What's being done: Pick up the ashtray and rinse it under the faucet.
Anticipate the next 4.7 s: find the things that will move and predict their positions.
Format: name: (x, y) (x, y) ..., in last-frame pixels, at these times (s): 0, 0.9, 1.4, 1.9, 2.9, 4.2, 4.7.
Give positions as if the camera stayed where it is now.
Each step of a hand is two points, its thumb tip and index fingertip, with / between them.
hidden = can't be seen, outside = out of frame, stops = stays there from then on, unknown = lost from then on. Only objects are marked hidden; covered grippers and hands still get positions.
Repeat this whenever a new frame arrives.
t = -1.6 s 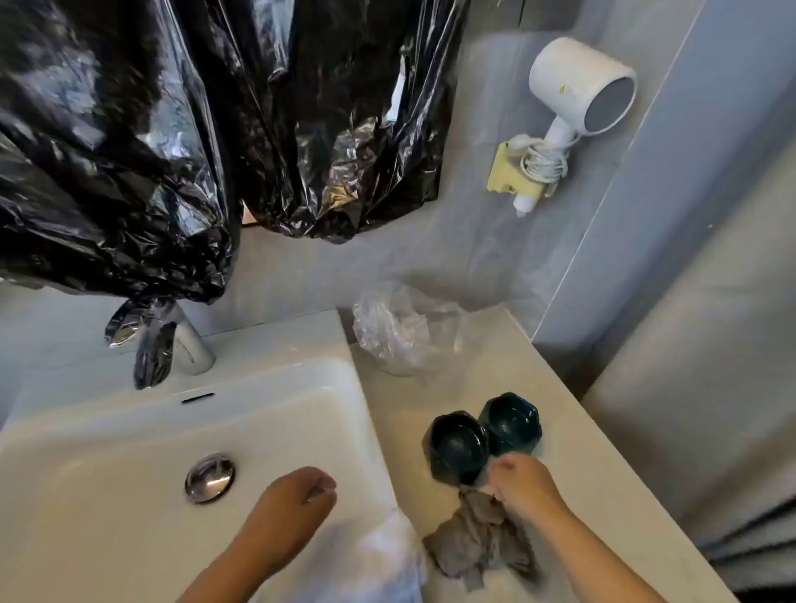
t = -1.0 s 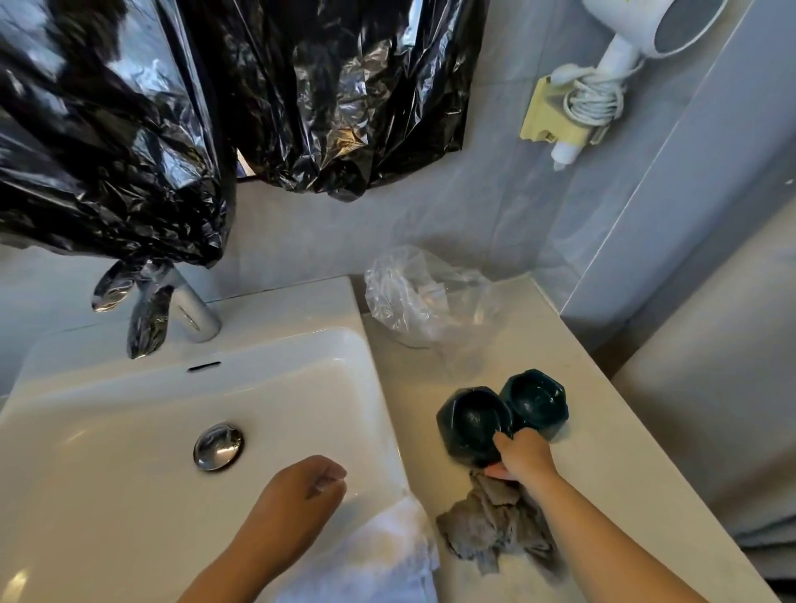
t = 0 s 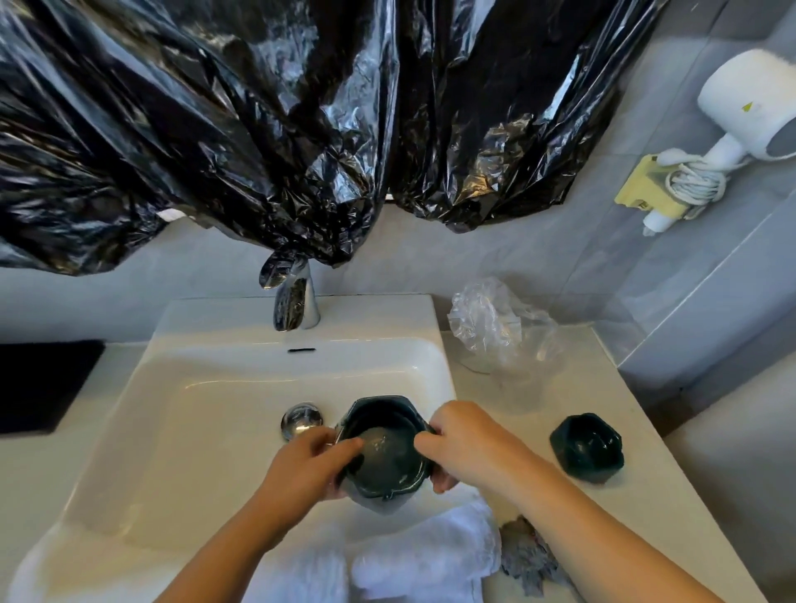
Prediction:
dark green hexagonal ashtray: (383, 453) (269, 383) (291, 390) (297, 385) (340, 352) (299, 355) (282, 370)
left hand: (367, 439)/(353, 454) (229, 357)/(246, 383) (254, 360)/(268, 385) (261, 363)/(280, 373) (230, 339)/(247, 352) (277, 368)/(278, 372) (267, 359)/(257, 363)
right hand: (423, 439)/(434, 463) (270, 287)/(267, 266) (286, 268)/(290, 251) (319, 352)/(308, 366) (324, 370)/(336, 330) (315, 371)/(310, 368) (301, 379)/(300, 374)

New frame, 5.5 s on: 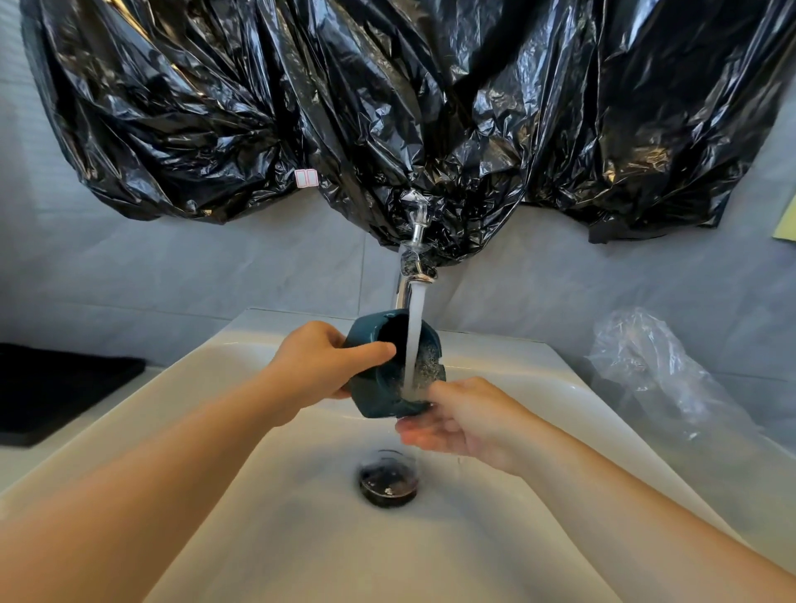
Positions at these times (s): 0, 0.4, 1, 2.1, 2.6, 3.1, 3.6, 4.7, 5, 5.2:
dark green hexagonal ashtray: (396, 364) (376, 401) (384, 376) (387, 395) (390, 377) (401, 391) (424, 408) (412, 383) (403, 380) (403, 390)
left hand: (392, 345)/(363, 359) (395, 340)/(367, 346) (384, 332)/(361, 358) (401, 336)/(365, 364) (386, 337)/(365, 359) (386, 329)/(363, 336) (421, 401)/(424, 400) (400, 356)/(399, 368) (391, 345)/(396, 358) (395, 355)/(404, 370)
right hand: (415, 392)/(403, 406) (420, 398)/(405, 400) (416, 396)/(414, 424) (427, 395)/(412, 402) (408, 404)/(398, 431) (428, 362)/(418, 387) (431, 356)/(441, 384) (423, 337)/(408, 368) (422, 335)/(404, 359) (439, 328)/(394, 392)

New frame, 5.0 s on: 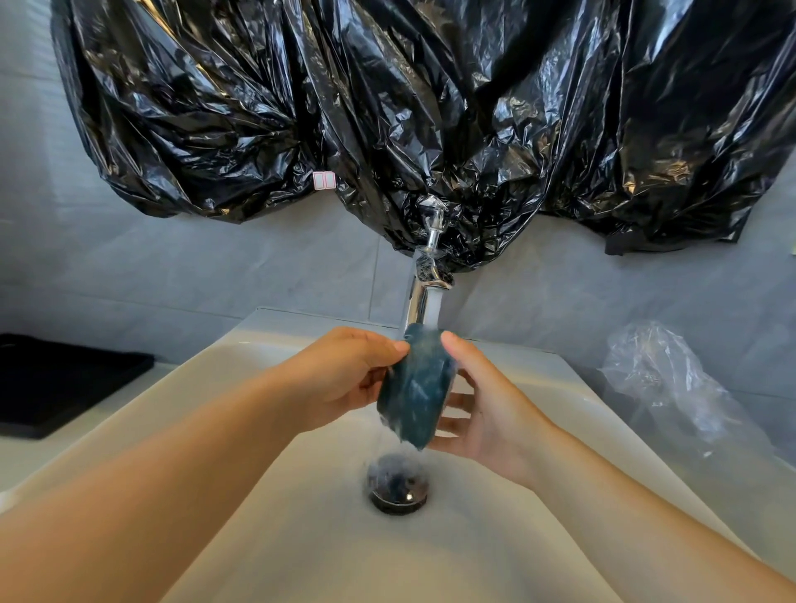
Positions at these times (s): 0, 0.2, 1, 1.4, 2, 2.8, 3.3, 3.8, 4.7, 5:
dark green hexagonal ashtray: (417, 387) (416, 397) (409, 397) (415, 388) (412, 391) (406, 390) (405, 392) (399, 386) (399, 371) (398, 367)
left hand: (405, 351)/(410, 364) (409, 361)/(417, 377) (409, 351)/(417, 372) (408, 348)/(420, 362) (413, 350)/(426, 363) (397, 340)/(413, 355) (402, 344)/(407, 361) (391, 334)/(401, 351) (373, 316)/(390, 348) (357, 328)/(392, 337)
right hand: (438, 342)/(417, 365) (454, 336)/(406, 398) (440, 340)/(409, 383) (420, 360)/(427, 340) (430, 346)/(409, 368) (398, 394)/(414, 345) (430, 344)/(407, 371) (427, 344)/(408, 369) (444, 338)/(409, 371) (447, 340)/(434, 370)

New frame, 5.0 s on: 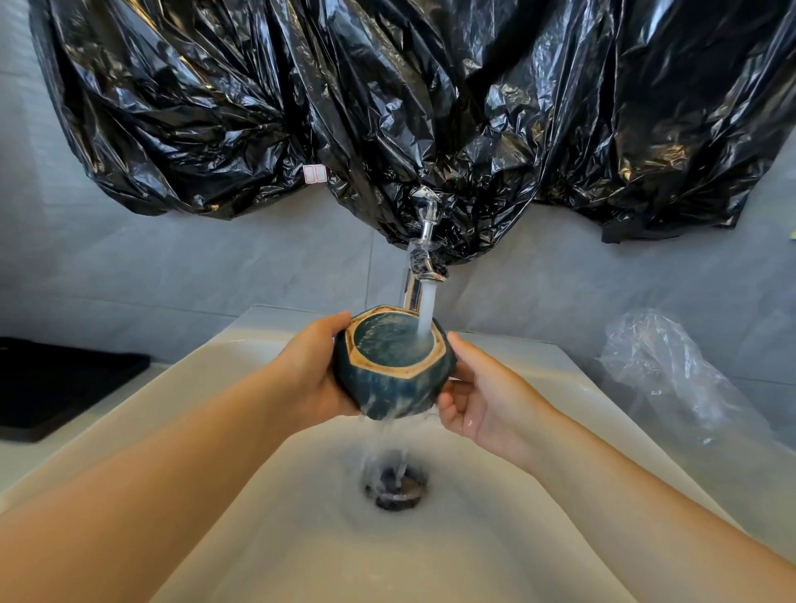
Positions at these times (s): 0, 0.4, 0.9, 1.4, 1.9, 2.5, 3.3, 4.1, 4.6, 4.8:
dark green hexagonal ashtray: (393, 362) (404, 361) (421, 361) (422, 384) (412, 376) (398, 366) (388, 359) (424, 366) (412, 376) (412, 391)
left hand: (352, 323)/(387, 331) (374, 334)/(401, 343) (390, 335)/(407, 343) (399, 333)/(418, 338) (392, 321)/(399, 345) (360, 318)/(385, 347) (379, 341)/(383, 353) (407, 325)/(392, 349) (385, 332)/(389, 355) (388, 338)/(385, 364)
right hand: (442, 333)/(430, 363) (452, 331)/(433, 360) (459, 363)/(426, 386) (449, 376)/(421, 396) (448, 336)/(424, 353) (438, 328)/(417, 341) (416, 367)/(427, 307) (462, 330)/(430, 371) (488, 312)/(475, 339) (477, 248)/(464, 245)

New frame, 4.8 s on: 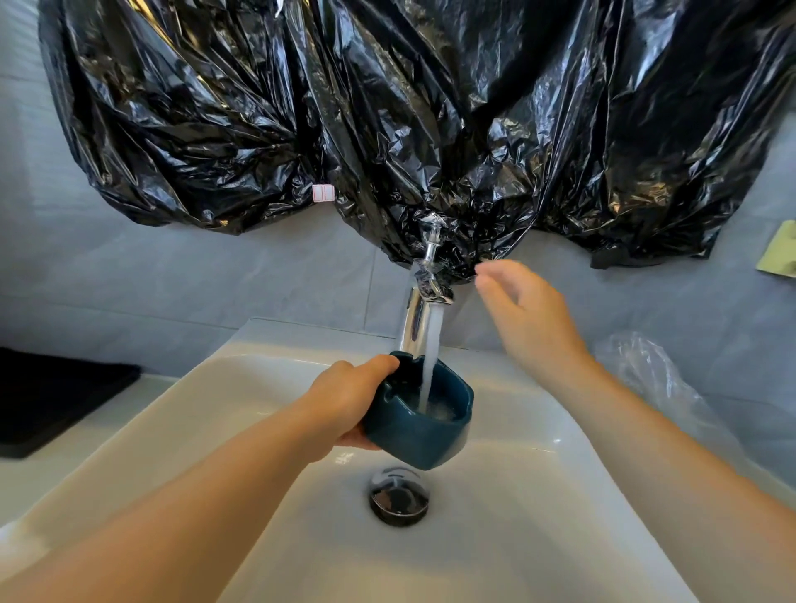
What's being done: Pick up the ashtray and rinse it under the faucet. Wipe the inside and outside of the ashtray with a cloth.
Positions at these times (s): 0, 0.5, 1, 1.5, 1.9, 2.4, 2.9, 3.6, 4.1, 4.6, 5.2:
dark green hexagonal ashtray: (417, 409) (407, 420) (406, 423) (440, 408) (506, 428) outside outside (687, 491) (443, 426) (438, 431) (440, 438)
gray cloth: hidden hidden hidden hidden outside outside outside (784, 544) (563, 512) (549, 520) (535, 502)
chrome faucet lever: (433, 235) (429, 239) (426, 261) stops
left hand: (395, 357)/(390, 382) (388, 362)/(383, 387) (407, 370)/(390, 381) (456, 413)/(437, 352) (540, 383)/(484, 324) unknown
right hand: (483, 274)/(470, 270) (440, 234)/(424, 221) (509, 357)/(507, 320) (646, 426)/(631, 371) outside outside outside outside (589, 397)/(605, 427) (551, 415)/(562, 453) (535, 420)/(549, 422)

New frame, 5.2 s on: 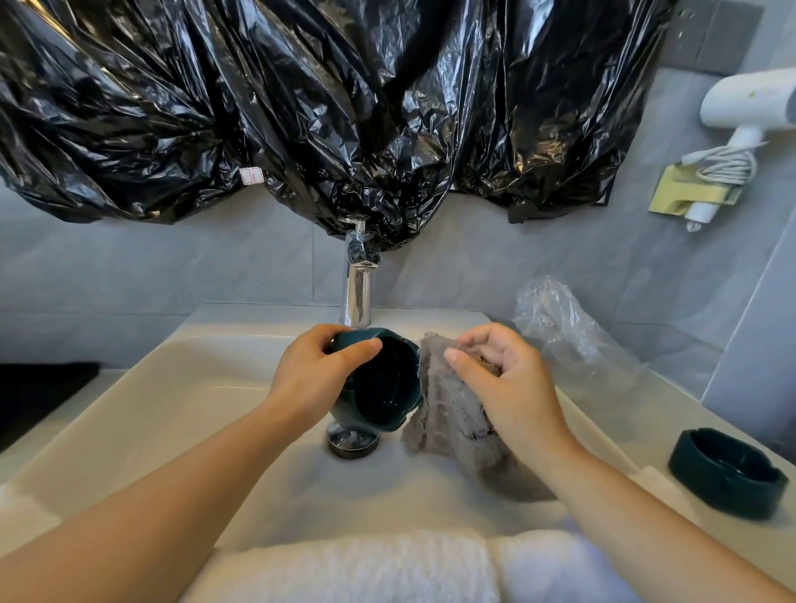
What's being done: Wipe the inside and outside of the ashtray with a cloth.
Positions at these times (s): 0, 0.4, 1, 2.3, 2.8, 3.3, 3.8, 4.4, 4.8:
dark green hexagonal ashtray: (376, 380) (390, 386) (369, 315) (394, 371) (389, 365) (397, 368) (402, 361) (379, 353) (395, 377)
gray cloth: (463, 423) (453, 459) (448, 443) (439, 455) (431, 428) (441, 463) (437, 467) (435, 455) (434, 476)
left hand: (376, 336)/(363, 331) (391, 346)/(378, 333) (379, 339)/(364, 275) (389, 345)/(374, 326) (383, 339)/(371, 325) (382, 340)/(378, 341) (395, 351)/(381, 350) (375, 339)/(360, 337) (396, 366)/(380, 356)
right hand: (447, 353)/(455, 353) (409, 400)/(398, 395) (442, 381)/(426, 372) (418, 415)/(390, 391) (400, 426)/(379, 405) (399, 419)/(398, 412) (393, 405)/(391, 389) (406, 402)/(392, 344) (392, 436)/(372, 404)

